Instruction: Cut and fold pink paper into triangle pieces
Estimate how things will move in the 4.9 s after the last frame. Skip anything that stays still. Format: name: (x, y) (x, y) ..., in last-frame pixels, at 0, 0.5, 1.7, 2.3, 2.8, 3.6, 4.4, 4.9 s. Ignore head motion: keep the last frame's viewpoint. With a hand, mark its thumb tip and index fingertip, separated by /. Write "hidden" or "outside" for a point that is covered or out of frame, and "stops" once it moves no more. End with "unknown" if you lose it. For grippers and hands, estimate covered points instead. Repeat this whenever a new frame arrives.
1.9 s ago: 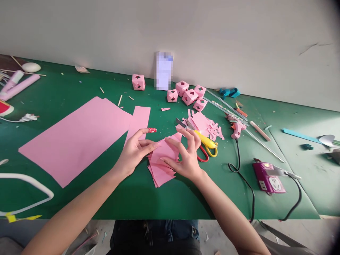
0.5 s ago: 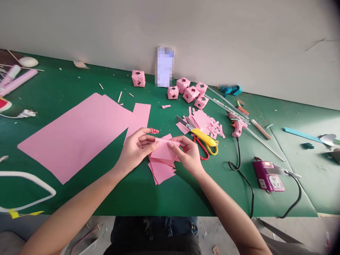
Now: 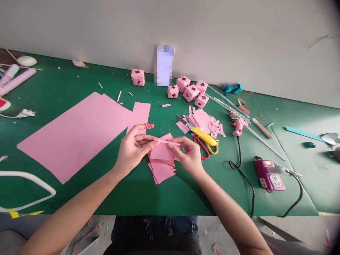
small pink paper piece: (164, 149) (164, 150) (163, 152) (164, 149) (166, 150) (160, 144) (178, 144) (160, 141)
left hand: (162, 142)/(151, 128) (162, 144)/(153, 127) (163, 143)/(154, 132) (161, 143)/(153, 134) (163, 150)/(160, 143) (154, 141)/(146, 130) (151, 133)/(140, 123) (158, 138)/(151, 130)
right hand: (168, 144)/(167, 143) (169, 143)/(169, 144) (166, 146)/(165, 147) (170, 143)/(167, 143) (166, 150)/(166, 148) (183, 136)/(183, 135) (183, 135)/(182, 138) (171, 140)/(172, 142)

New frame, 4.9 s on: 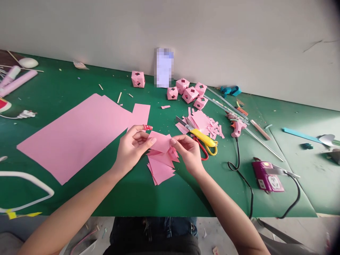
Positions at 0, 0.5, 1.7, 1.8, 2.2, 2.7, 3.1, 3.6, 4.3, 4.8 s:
small pink paper piece: (160, 142) (153, 138) (143, 132) (145, 134) (150, 143) (149, 136) (148, 136) (148, 137) (150, 141) (150, 140)
yellow utility knife: (200, 135) (195, 132) (179, 137) (179, 137) (178, 142) (177, 141) (176, 140) (179, 138) stops
left hand: (157, 139)/(151, 131) (152, 134)/(147, 124) (143, 125)/(138, 122) (146, 128)/(142, 123) (154, 137)/(149, 123) (156, 137)/(155, 131) (155, 138)/(152, 136) (154, 139)/(151, 138) (157, 144)/(156, 141) (157, 144)/(154, 140)
right hand: (170, 141)/(171, 143) (187, 133)/(191, 127) (179, 139)/(176, 131) (178, 139)/(176, 130) (177, 145)/(163, 137) (172, 144)/(163, 133) (174, 142)/(173, 132) (179, 139)/(178, 132) (178, 141)/(174, 135) (181, 138)/(178, 131)

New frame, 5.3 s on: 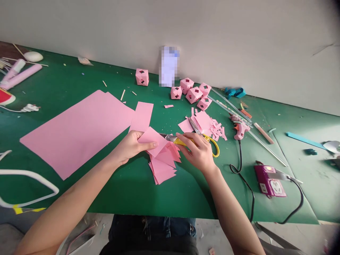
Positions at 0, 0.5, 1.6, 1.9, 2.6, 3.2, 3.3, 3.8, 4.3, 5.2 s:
small pink paper piece: (153, 141) (152, 137) (153, 144) (153, 142) (153, 144) (156, 151) (157, 152) (157, 152) (146, 135) (171, 133)
creased pink paper square: hidden hidden hidden hidden (160, 133) (164, 141) (166, 142) (166, 142) (168, 150) (168, 150)
yellow utility knife: (180, 141) (180, 140) (177, 142) (182, 138) (188, 137) (193, 141) stops
left hand: (161, 143)/(159, 142) (158, 143)/(156, 131) (158, 138)/(138, 146) (157, 137)/(138, 145) (158, 138)/(155, 129) (162, 144)/(159, 135) (163, 146)/(160, 136) (163, 145)/(160, 136) (145, 121)/(144, 121) (150, 125)/(156, 124)
right hand: (178, 142)/(176, 135) (179, 141)/(177, 135) (176, 143)/(174, 136) (181, 140)/(179, 132) (183, 135)/(182, 131) (171, 143)/(170, 144) (170, 144)/(170, 148) (171, 143)/(172, 148) (181, 150)/(180, 152) (181, 137)/(182, 142)

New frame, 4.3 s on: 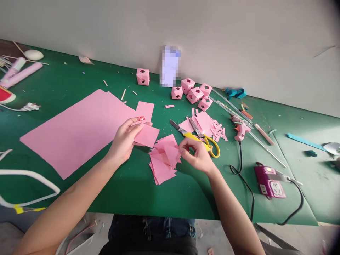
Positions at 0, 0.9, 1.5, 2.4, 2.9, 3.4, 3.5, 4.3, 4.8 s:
small pink paper piece: (147, 135) (172, 134) (211, 128) hidden hidden hidden hidden hidden hidden
long pink paper strip: (144, 113) (144, 113) (144, 113) (137, 125) (128, 129) hidden hidden (171, 188) hidden
left hand: (146, 122)/(145, 121) (151, 126)/(156, 124) (149, 132)/(143, 116) (146, 130)/(142, 115) (143, 119)/(138, 109) (137, 124)/(143, 116) (136, 128)/(140, 115) (168, 148)/(166, 139) (161, 152)/(158, 150)
right hand: (181, 150)/(181, 153) (182, 138)/(182, 143) (227, 137)/(205, 137) unknown

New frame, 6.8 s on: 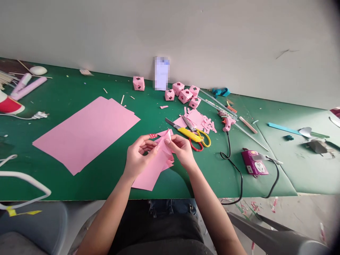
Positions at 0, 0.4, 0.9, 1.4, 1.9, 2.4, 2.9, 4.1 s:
left hand: (160, 146)/(156, 138) (162, 147)/(158, 147) (163, 149)/(160, 148) (164, 149)/(161, 148) (165, 150)/(162, 149) (166, 150)/(162, 149) (167, 151)/(164, 149) (165, 147)/(158, 142)
right hand: (166, 139)/(166, 144) (164, 140)/(165, 144) (168, 136)/(166, 142) (170, 136)/(167, 140) (172, 135)/(168, 139) (173, 135)/(170, 138) (177, 133)/(171, 137) (172, 132)/(169, 142)

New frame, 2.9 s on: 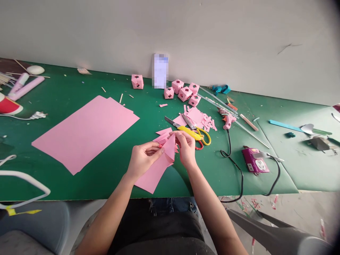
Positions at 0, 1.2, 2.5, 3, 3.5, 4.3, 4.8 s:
long pink paper strip: (156, 165) (158, 162) (167, 120) (164, 115) (165, 108) (165, 98) (165, 105)
left hand: (166, 150)/(163, 148) (164, 146)/(158, 141) (172, 81)/(159, 53) (166, 78)/(155, 62) (170, 86)/(159, 66) stops
right hand: (176, 131)/(170, 136) (171, 131)/(168, 141) (166, 85)/(170, 100) (168, 91)/(169, 100) (169, 91)/(170, 100) (168, 88)/(172, 98) (171, 89)/(171, 96)

